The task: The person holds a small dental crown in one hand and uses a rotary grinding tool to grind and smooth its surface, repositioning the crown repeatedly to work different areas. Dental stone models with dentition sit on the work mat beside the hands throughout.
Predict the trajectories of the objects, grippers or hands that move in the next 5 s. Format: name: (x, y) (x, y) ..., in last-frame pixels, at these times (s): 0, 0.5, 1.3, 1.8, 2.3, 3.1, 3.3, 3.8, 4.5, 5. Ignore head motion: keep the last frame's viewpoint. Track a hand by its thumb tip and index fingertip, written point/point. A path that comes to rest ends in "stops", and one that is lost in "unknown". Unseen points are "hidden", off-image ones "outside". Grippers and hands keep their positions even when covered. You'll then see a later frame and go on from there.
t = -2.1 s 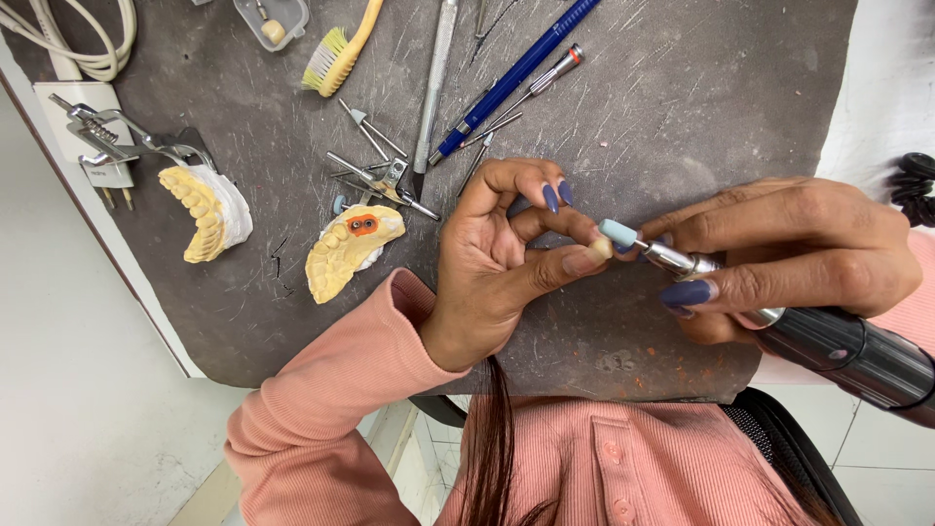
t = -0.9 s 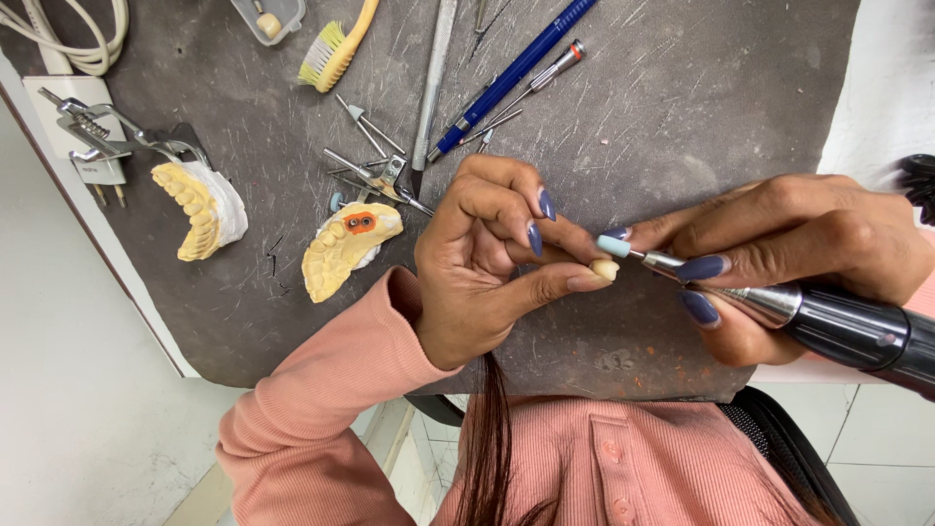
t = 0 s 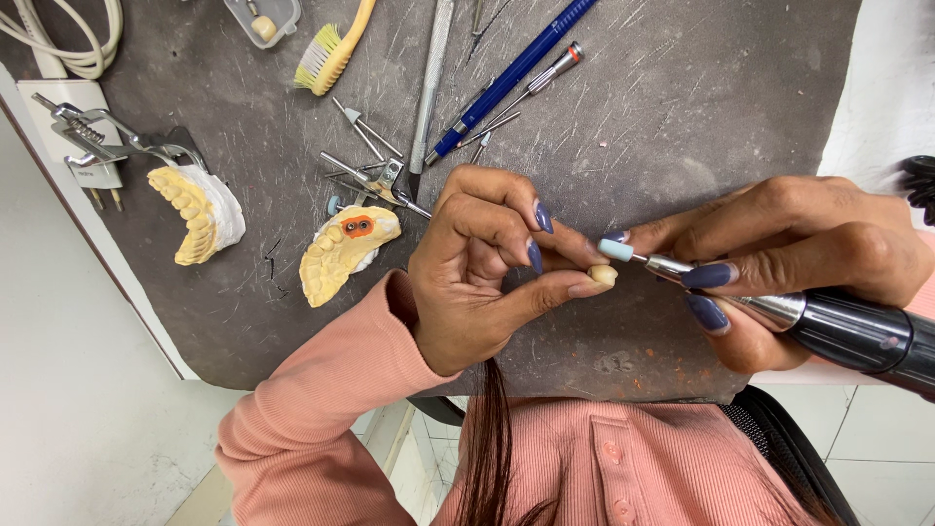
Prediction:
small ivory dental crown: (603, 275) (603, 272) (603, 281) (600, 279) (595, 273) (594, 266) stops
black and silver rotary grinding tool with blue tip: (801, 314) (802, 315) (800, 316) (795, 317) (791, 313) (778, 313) (769, 310) (759, 310) (764, 307) (781, 294)
left hand: (583, 280)/(523, 248) (583, 279)/(523, 247) (581, 286)/(521, 253) (579, 283)/(520, 247) (572, 276)/(515, 246) (573, 270)/(517, 232) (568, 263)/(513, 222) (569, 262)/(506, 218) (571, 263)/(506, 234) (571, 265)/(502, 235)
right hand: (693, 307)/(715, 265) (691, 301)/(709, 262) (695, 304)/(710, 267) (686, 305)/(708, 266) (689, 305)/(709, 263) (675, 315)/(698, 270) (674, 314)/(688, 272) (665, 314)/(671, 278) (666, 322)/(662, 276) (679, 304)/(680, 258)

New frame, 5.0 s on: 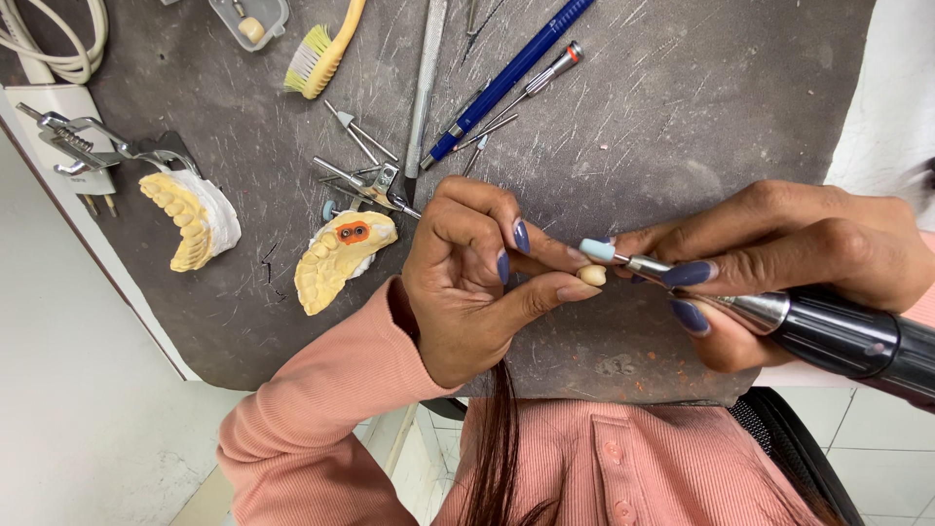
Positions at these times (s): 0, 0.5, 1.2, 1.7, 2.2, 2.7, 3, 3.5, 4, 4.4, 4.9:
left hand: (570, 278)/(499, 249) (567, 279)/(492, 256) (567, 280)/(489, 262) (564, 281)/(489, 265) (563, 277)/(488, 264) (563, 276)/(491, 265) (563, 277)/(492, 266) (562, 274)/(491, 262) (562, 273)/(491, 260) stops
right hand: (680, 319)/(682, 274) (674, 321)/(690, 285) (687, 307)/(693, 259) (689, 310)/(702, 265) (685, 306)/(694, 262) (691, 310)/(704, 262) stops

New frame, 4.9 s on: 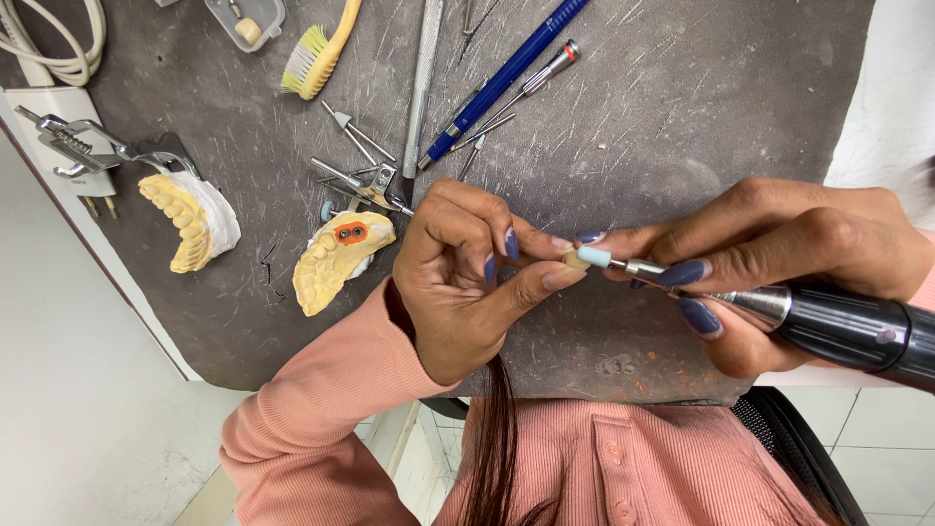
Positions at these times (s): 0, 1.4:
small ivory dental crown: (576, 262) (614, 319)
left hand: (560, 268)/(490, 253) (579, 304)/(512, 259)
right hand: (687, 311)/(698, 265) (679, 336)/(708, 291)

